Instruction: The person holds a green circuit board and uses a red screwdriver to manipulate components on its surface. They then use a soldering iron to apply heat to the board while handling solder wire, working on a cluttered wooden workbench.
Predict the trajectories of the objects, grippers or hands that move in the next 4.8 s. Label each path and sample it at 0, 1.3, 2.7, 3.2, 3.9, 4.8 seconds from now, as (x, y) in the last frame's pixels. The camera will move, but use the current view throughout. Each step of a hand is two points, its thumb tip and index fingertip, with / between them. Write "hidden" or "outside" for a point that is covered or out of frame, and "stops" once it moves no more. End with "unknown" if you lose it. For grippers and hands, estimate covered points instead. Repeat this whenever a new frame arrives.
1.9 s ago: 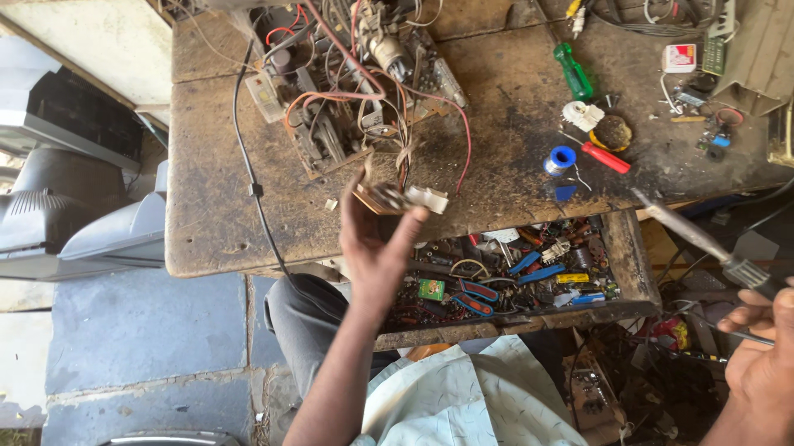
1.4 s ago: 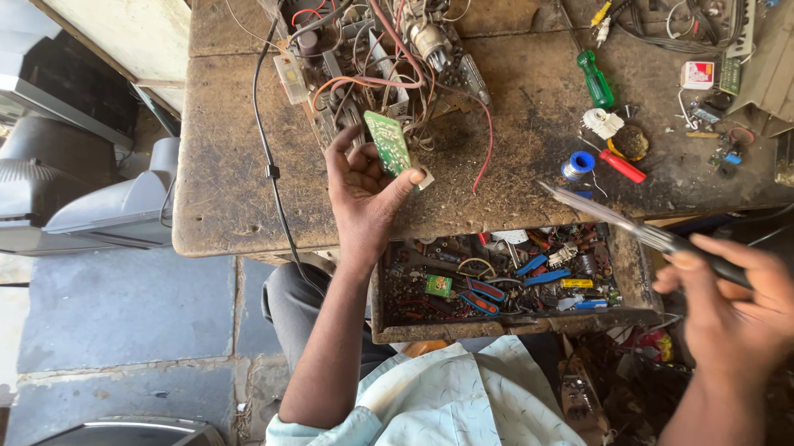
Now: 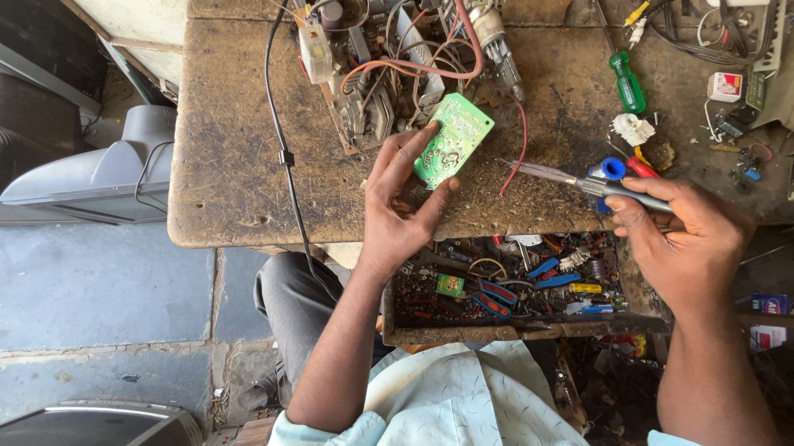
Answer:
green circuit board: (453, 140) (470, 149) (486, 155) stops
soldering iron with black handle: (598, 187) (599, 186) (618, 219) (599, 224) (599, 225) (573, 261)
left hand: (458, 183)/(436, 124) (454, 198)/(452, 136) (471, 209)/(473, 144) (476, 212)/(477, 142) (479, 213)/(482, 143) (477, 214)/(483, 145)
right hand: (621, 194)/(629, 184) (623, 191)/(631, 181) (663, 211)/(651, 227) (642, 215)/(633, 227) (641, 217)/(633, 232) (586, 291)/(610, 272)

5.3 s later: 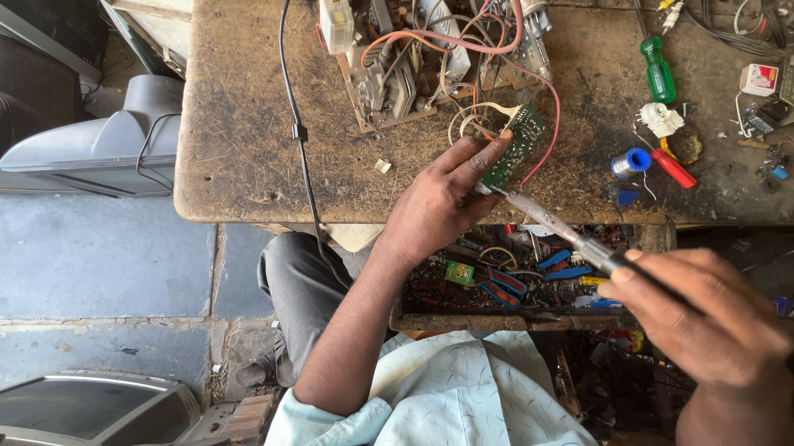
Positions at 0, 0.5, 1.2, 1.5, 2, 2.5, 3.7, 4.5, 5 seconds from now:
soldering iron with black handle: (595, 254) (600, 237) (610, 237) (615, 232) (628, 219) (628, 220) (617, 229) (678, 246) (705, 242)
left hand: (497, 203)/(511, 130) (497, 205)/(510, 130) (498, 206)/(509, 129) (498, 206)/(508, 130) (499, 207)/(510, 130) (501, 207)/(508, 130) (500, 205)/(506, 130) (501, 209)/(501, 129) (500, 207)/(490, 122)
right hand: (604, 290)/(617, 274) (616, 268)/(640, 241) (624, 268)/(643, 249) (637, 258)/(662, 237) (671, 228)/(674, 216) (672, 220)/(664, 220) (657, 230)/(648, 235) (730, 259)/(712, 270) (749, 267)/(738, 263)

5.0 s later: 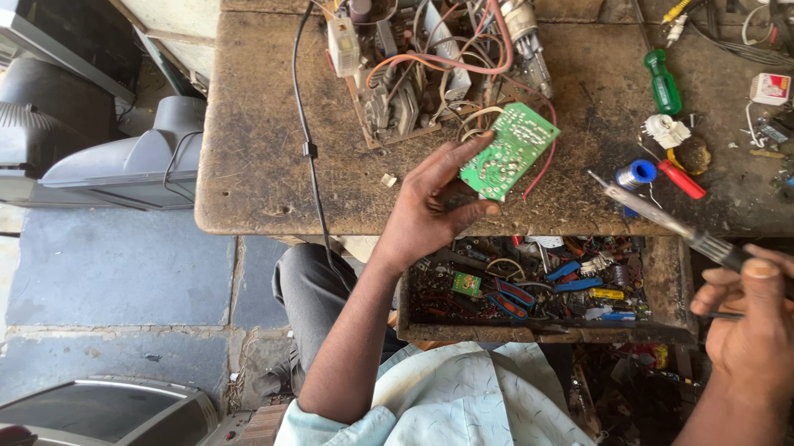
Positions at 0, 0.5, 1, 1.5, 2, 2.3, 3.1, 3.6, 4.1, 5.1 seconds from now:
green circuit board: (510, 151) (491, 142) (492, 147) (493, 147) (498, 152) (510, 153) stops
soldering iron with black handle: (712, 248) (662, 224) outside outside hidden hidden hidden hidden hidden hidden
small red screwdriver: (675, 173) (675, 173) (675, 173) (675, 173) (673, 175) (693, 182) (529, 218) (537, 209) (548, 208) (557, 205)
left hand: (499, 216)/(487, 134) (483, 202)/(469, 127) (490, 201)/(478, 131) (489, 202)/(480, 130) (489, 209)/(487, 134) (501, 211)/(493, 134) (501, 217)/(492, 137) stops
right hand: (758, 273)/(748, 269) (692, 240)/(705, 228) outside (788, 215)/outside (674, 194)/(693, 194) (692, 205)/(712, 200) (544, 232)/(550, 223) (550, 223)/(560, 210) (560, 225)/(572, 209) (567, 225)/(578, 207)

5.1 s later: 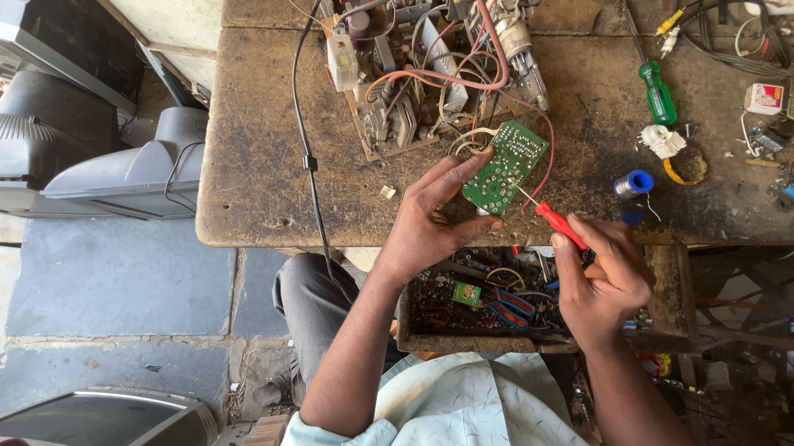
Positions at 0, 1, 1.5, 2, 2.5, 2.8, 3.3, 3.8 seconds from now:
green circuit board: (505, 168) (507, 168) (506, 167) (506, 168) (502, 165) (504, 167) (483, 151) (481, 153)
small red screwdriver: (552, 217) (547, 231) (540, 215) (540, 213) (628, 208) (749, 199) (735, 184) (735, 184)
left hand: (501, 228)/(491, 149) (502, 229)/(493, 150) (502, 228)/(493, 151) (500, 226)/(491, 151) (490, 223)/(484, 147) (496, 225)/(488, 148) (485, 212)/(463, 135) (482, 210)/(458, 137)
right hand: (563, 236)/(573, 218) (557, 242)/(567, 228) (551, 233)/(561, 214) (553, 227)/(560, 209) (637, 224)/(648, 216) (741, 220)/(761, 215) (776, 242)/outside unknown

